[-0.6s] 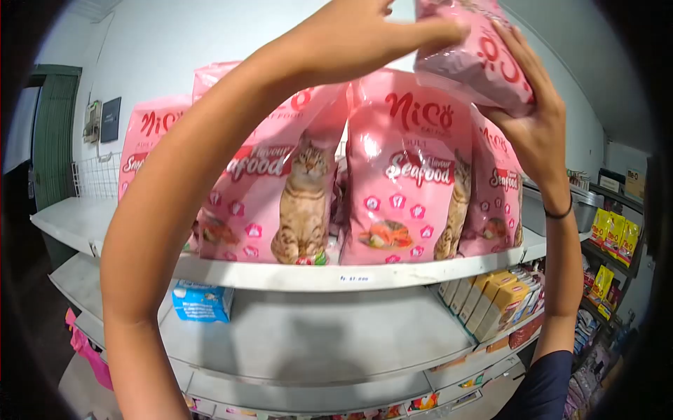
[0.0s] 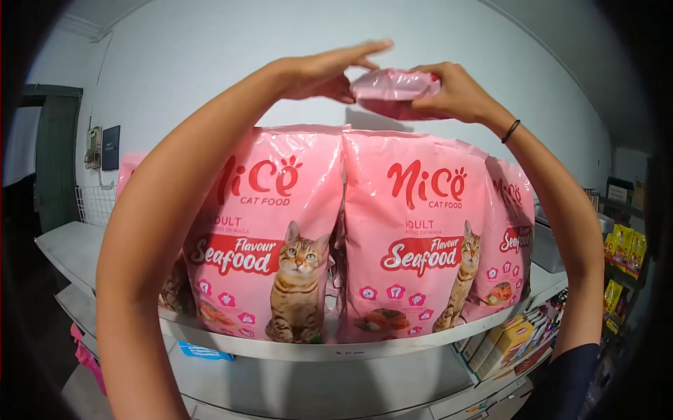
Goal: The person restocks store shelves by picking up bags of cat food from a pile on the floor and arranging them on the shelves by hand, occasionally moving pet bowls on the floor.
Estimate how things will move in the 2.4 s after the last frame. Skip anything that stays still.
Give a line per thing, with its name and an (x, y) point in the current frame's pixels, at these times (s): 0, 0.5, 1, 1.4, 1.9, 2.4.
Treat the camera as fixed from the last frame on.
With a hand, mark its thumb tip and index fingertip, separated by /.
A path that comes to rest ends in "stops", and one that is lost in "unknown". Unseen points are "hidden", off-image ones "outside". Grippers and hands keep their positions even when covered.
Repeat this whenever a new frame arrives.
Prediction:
pink cat food bag: (395, 92) (386, 131) hidden hidden hidden hidden
left hand: (385, 56)/(367, 77) (373, 152)/(364, 138) (361, 150)/(364, 155) (370, 91)/(361, 95) (210, 417)/(200, 376) outside
right hand: (418, 106)/(410, 82) (403, 143)/(396, 133) (409, 160)/(404, 167) (403, 89)/(403, 96) (435, 387)/(422, 355) outside

